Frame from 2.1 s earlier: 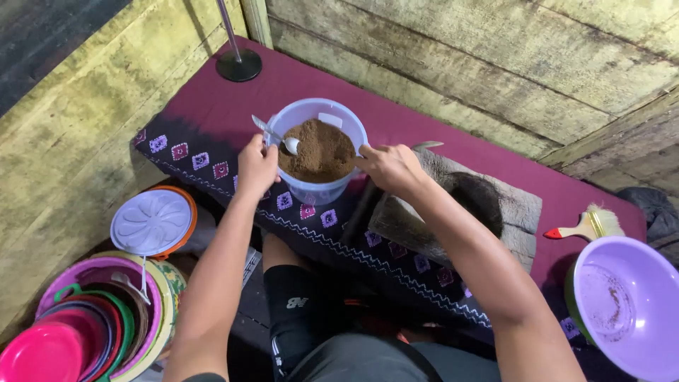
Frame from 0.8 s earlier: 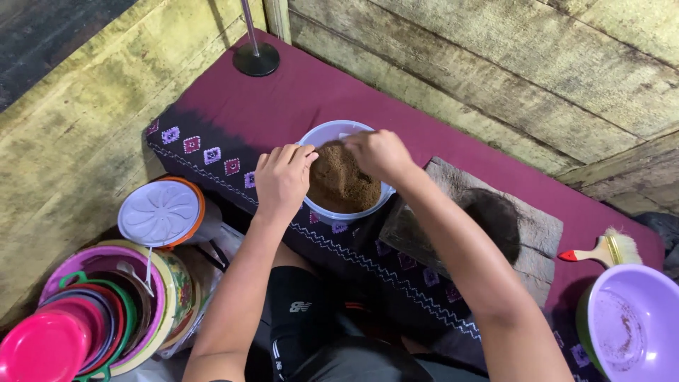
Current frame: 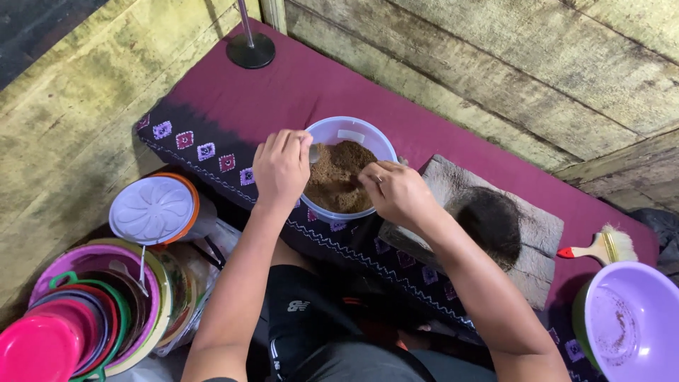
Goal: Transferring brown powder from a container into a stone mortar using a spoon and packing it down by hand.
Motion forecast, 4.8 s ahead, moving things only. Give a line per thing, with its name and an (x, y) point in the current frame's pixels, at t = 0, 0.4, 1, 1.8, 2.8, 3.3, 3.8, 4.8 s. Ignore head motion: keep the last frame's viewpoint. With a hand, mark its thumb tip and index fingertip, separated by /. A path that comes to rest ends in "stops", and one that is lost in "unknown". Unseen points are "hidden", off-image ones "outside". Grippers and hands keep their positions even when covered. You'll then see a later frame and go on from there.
metal spoon with wide patterned handle: (313, 149) (320, 136) hidden hidden hidden hidden (323, 137) (314, 144)
slim metal spoon: (359, 184) (364, 181) (376, 177) (370, 172) (377, 163) (376, 166) (370, 165) (366, 180)
left hand: (311, 137)/(305, 141) (324, 129)/(317, 130) (315, 134)/(305, 140) (328, 144)/(316, 143) (339, 154)/(329, 155) (331, 155)/(317, 166) (323, 125)/(315, 125) (310, 128)/(305, 126)
right hand: (365, 178)/(369, 183) (364, 179)/(366, 178) (382, 155)/(387, 160) (368, 171)/(369, 171) (378, 161)/(379, 163) (379, 163)/(386, 173) (381, 160)/(374, 164) (364, 174)/(369, 178)

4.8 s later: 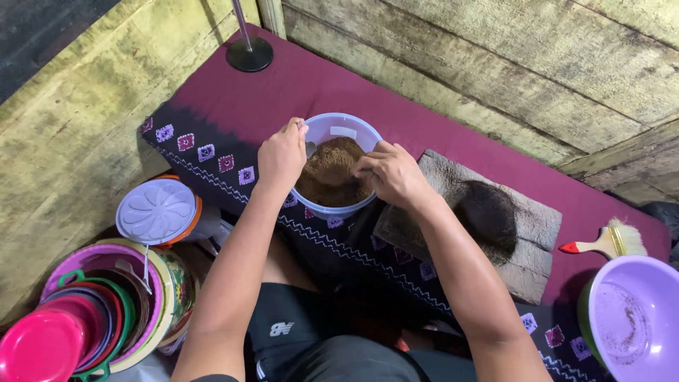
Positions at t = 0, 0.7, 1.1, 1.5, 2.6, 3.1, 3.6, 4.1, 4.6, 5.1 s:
slim metal spoon: (361, 177) (380, 162) (373, 174) (370, 173) (368, 159) (367, 159) (355, 174) (363, 179) (373, 160) (366, 141)
left hand: (304, 126)/(300, 125) (300, 128)/(295, 135) (298, 128)/(285, 107) (297, 133)/(296, 133) (299, 140)/(294, 136) (300, 139)/(300, 141) (300, 139)/(300, 139) (299, 140)/(295, 136) (289, 144)/(292, 127) (290, 144)/(322, 131)
right hand: (356, 170)/(362, 174) (377, 153)/(377, 156) (374, 168)/(374, 170) (376, 163)/(374, 168) (368, 158)/(363, 153) (366, 149)/(366, 151) (365, 168)/(366, 169) (367, 169)/(364, 176) (384, 147)/(376, 154) (388, 122)/(378, 133)

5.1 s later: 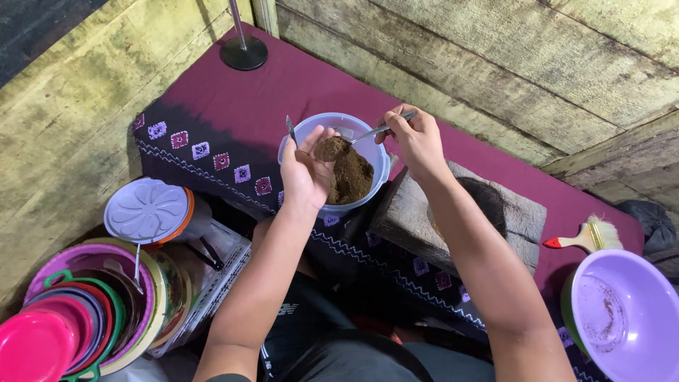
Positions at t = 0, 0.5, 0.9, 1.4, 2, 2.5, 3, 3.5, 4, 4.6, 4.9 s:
slim metal spoon: (364, 135) (366, 139) (367, 140) (394, 146) (516, 199) (498, 208) (487, 219) (482, 217) (485, 212) (482, 222) (476, 220)
left hand: (286, 139)/(318, 126) (289, 128)/(329, 108) (287, 138)/(324, 118) (317, 138)/(360, 122) (424, 150)/(470, 151) (469, 190)/(480, 190) (464, 189)/(472, 191) (462, 189)/(470, 189) (456, 176)/(467, 179) stops
right hand: (386, 116)/(376, 127) (386, 122)/(377, 131) (390, 120)/(381, 130) (421, 126)/(411, 133) (557, 194)/(544, 192) (517, 224)/(504, 214) (496, 214)/(497, 215) (496, 216)/(494, 216) (498, 217)/(495, 215) (492, 218)/(488, 221) (481, 225)/(481, 226)

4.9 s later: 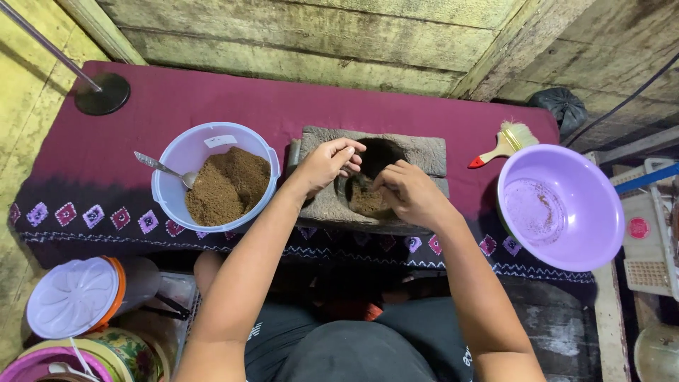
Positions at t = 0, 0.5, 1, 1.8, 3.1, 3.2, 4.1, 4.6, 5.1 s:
slim metal spoon: (373, 188) (377, 189) (375, 198) (365, 204) (392, 172) (392, 170) (248, 180) (260, 196) (253, 184)
left hand: (350, 148)/(362, 145) (351, 149)/(363, 147) (351, 148)/(364, 147) (351, 149)/(363, 148) (353, 161)/(356, 142) (343, 163)/(345, 171) (159, 186)/(178, 181) (165, 185)/(183, 183) (165, 185)/(182, 182)
right hand: (381, 190)/(380, 191) (392, 185)/(388, 183) (386, 199)/(382, 199) (378, 208)/(377, 208) (404, 169)/(398, 169) (414, 165)/(404, 164) (261, 168)/(260, 173) (265, 185)/(266, 187) (261, 171)/(258, 175)

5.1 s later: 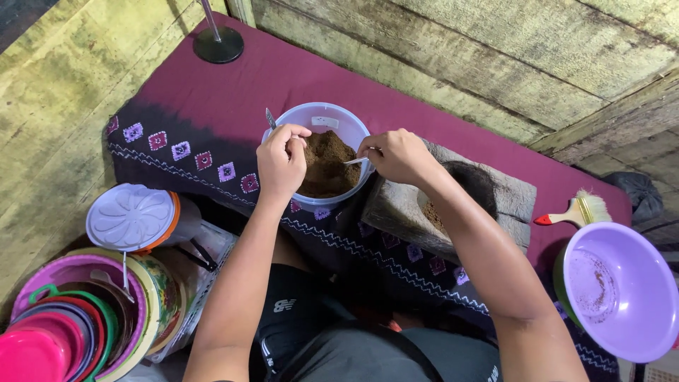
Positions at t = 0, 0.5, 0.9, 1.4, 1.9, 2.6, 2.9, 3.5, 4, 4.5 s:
slim metal spoon: (354, 161) (350, 148) (340, 138) (343, 139) (358, 138) (481, 164) (521, 184) (484, 218) (465, 215) (465, 207)
left hand: (294, 136)/(310, 138) (281, 117)/(300, 109) (271, 136)/(305, 116) (275, 139)/(312, 117) (288, 133)/(328, 111) (398, 127)/(445, 122) (433, 138)/(479, 138) (450, 174)/(461, 167) (448, 177)/(458, 175) (447, 177)/(458, 176)
right hand: (368, 153)/(361, 155) (366, 137)/(360, 140) (364, 126)/(357, 129) (367, 129)/(361, 130) (384, 129)/(378, 129) (520, 163)/(508, 159) (567, 191)/(550, 187) (516, 224)/(505, 220) (492, 210)/(481, 214) (486, 214)/(470, 214)

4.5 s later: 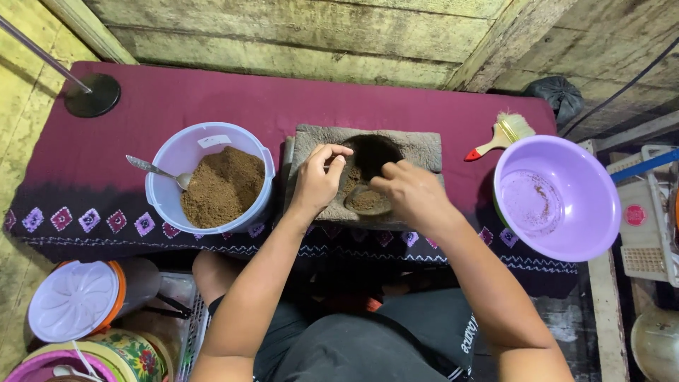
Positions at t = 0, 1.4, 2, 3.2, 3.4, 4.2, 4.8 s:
slim metal spoon: (371, 183) (381, 184) (372, 190) (374, 160) (373, 188) (363, 175) (365, 174)
right hand: (392, 182)/(379, 187) (406, 168)/(397, 173) (388, 179)/(380, 173) (395, 172)/(393, 173) (394, 179)/(396, 186) (385, 160)/(388, 172) (385, 159)/(390, 171)

